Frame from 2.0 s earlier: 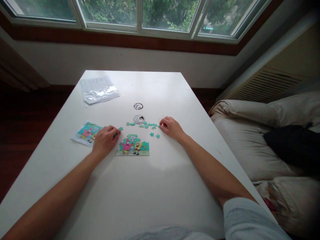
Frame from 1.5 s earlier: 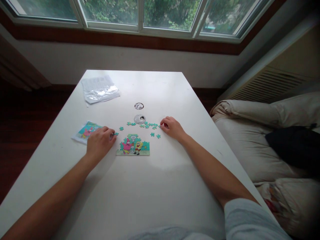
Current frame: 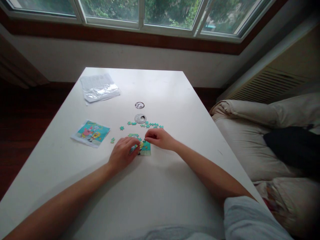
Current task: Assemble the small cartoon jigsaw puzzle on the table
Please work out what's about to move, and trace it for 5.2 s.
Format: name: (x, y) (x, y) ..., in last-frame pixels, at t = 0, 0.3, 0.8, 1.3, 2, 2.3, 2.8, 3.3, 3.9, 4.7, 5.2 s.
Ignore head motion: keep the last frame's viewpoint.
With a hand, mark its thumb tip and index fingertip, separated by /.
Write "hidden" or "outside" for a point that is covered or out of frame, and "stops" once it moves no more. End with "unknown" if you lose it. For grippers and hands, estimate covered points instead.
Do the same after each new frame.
partly assembled cartoon jigsaw puzzle: (134, 147) (134, 146) (134, 146) (134, 146) (134, 146) (134, 147) (133, 148) (134, 152) (134, 152) (131, 151) (131, 153)
small teal jigsaw piece: (153, 134) (153, 134) (153, 134) (153, 134) (153, 134) (153, 134) (153, 134) (153, 134) (153, 134) (147, 136) (146, 142)
left hand: (139, 147)/(140, 146) (143, 157)/(149, 151) (144, 158)/(150, 153) (144, 158)/(150, 154) (144, 158)/(150, 153) (144, 157)/(150, 153) (143, 160)/(149, 153) (145, 164)/(150, 159) (144, 164)/(150, 159) (142, 160)/(147, 155) (143, 162)/(146, 158)
right hand: (146, 140)/(147, 141) (151, 138)/(151, 139) (150, 138)/(151, 139) (148, 141)/(148, 138) (148, 141)/(149, 138) (149, 133)/(151, 134) (149, 131)/(148, 128) (149, 129)/(147, 123) (150, 129)/(149, 127) (149, 136)/(145, 134) (146, 142)/(146, 142)

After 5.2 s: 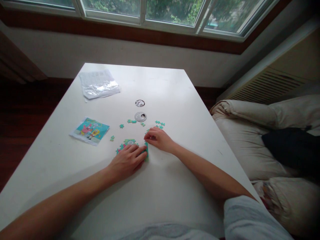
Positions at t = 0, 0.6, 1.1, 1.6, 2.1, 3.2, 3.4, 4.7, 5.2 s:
partly assembled cartoon jigsaw puzzle: (130, 151) (131, 152) (131, 152) (131, 152) (131, 152) (131, 153) (131, 152) (143, 150) (144, 149)
left hand: (143, 160)/(146, 156) (143, 160)/(147, 157) (144, 167)/(148, 157) (144, 165)/(149, 156) (144, 165)/(148, 156) (144, 164)/(150, 157) (144, 164)/(149, 156) (146, 172)/(153, 162) (147, 180)/(155, 167)
right hand: (146, 140)/(146, 141) (145, 139)/(145, 140) (144, 140)/(145, 140) (144, 141)/(147, 140) (145, 139)/(148, 138) (145, 141)/(147, 140) (145, 139)/(147, 138) (154, 133)/(152, 131) (149, 137)/(147, 134)

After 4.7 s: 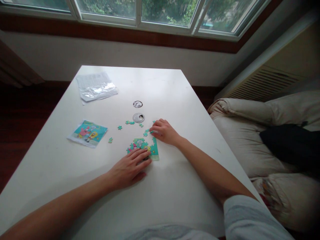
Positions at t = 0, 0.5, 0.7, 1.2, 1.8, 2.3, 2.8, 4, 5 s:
cartoon reference picture sheet: (88, 134) (88, 134) (88, 134) (88, 134) (91, 136) (105, 140) stops
small green-yellow jigsaw piece: (110, 140) (110, 140) (110, 140) (110, 140) (110, 140) (125, 140) (128, 140) (128, 136) (128, 136)
left hand: (144, 173)/(152, 163) (146, 181)/(154, 168) (146, 181)/(154, 167) (144, 172)/(151, 163) (109, 144)/(105, 141) (124, 148)/(122, 140) (126, 149)/(128, 140) (138, 161)/(143, 152) (138, 161)/(143, 151)
right hand: (152, 134)/(150, 132) (147, 138)/(145, 135) (147, 138)/(145, 135) (147, 138)/(148, 138) (149, 133)/(150, 135) (149, 133)/(147, 133) (151, 133)/(148, 130) (151, 135)/(149, 135) (148, 139)/(148, 136)

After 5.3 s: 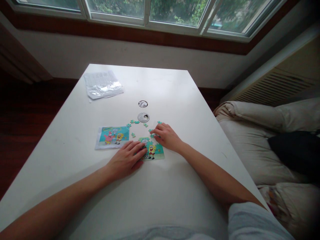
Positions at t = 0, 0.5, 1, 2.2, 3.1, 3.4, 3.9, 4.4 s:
left hand: (142, 160)/(148, 151) (142, 160)/(148, 151) (142, 161)/(148, 151) (128, 141)/(129, 136) (133, 146)/(136, 137) (139, 156)/(145, 147) (140, 160)/(146, 150) (140, 158)/(147, 150)
right hand: (155, 136)/(151, 135) (153, 138)/(152, 135) (152, 137)/(154, 138) (153, 136)/(150, 137) (159, 128)/(157, 129) (160, 128)/(157, 128) (163, 127)/(158, 126) (160, 128)/(159, 129)

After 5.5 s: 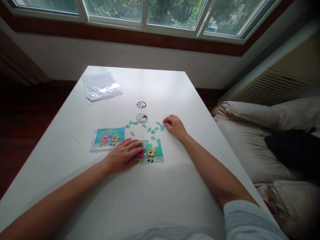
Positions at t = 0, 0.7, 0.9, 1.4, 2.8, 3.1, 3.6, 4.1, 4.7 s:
partly assembled cartoon jigsaw puzzle: (146, 153) (146, 153) (146, 153) (146, 153) (146, 153) (146, 153) (145, 151) (137, 149) (138, 149)
left hand: (139, 158)/(145, 151) (139, 157)/(146, 150) (140, 157)/(146, 150) (140, 157)/(146, 150) (132, 145)/(135, 140) (130, 143)/(133, 138) (138, 156)/(143, 149) (132, 152)/(138, 149) (134, 151)/(138, 148)
right hand: (166, 123)/(164, 124) (160, 124)/(160, 123) (160, 124)/(158, 123) (159, 126)/(159, 125) (161, 126)/(159, 125) (161, 125)/(158, 125) (147, 128)/(144, 127) (138, 123)/(133, 124) (131, 126)/(129, 123)

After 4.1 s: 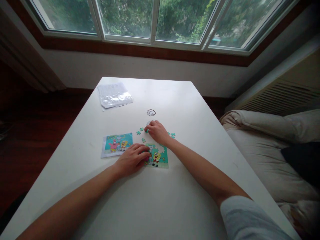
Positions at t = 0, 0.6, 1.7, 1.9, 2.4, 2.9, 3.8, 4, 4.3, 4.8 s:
small green jigsaw piece: (142, 129) (142, 129) (145, 133) (149, 131) (157, 123) (158, 124) (155, 132) stops
left hand: (146, 159)/(152, 157) (148, 158)/(151, 156) (148, 159)/(150, 157) (145, 157)/(147, 155) (145, 156)/(147, 154) (144, 155)/(147, 152) (149, 163)/(152, 160) (149, 163)/(153, 160) (149, 162)/(153, 161) (147, 159)/(151, 158)
right hand: (150, 131)/(145, 132) (144, 134)/(142, 131) (148, 133)/(145, 135) (152, 132)/(148, 133) (160, 124)/(157, 124) (159, 126)/(158, 126) (157, 133)/(154, 133) stops

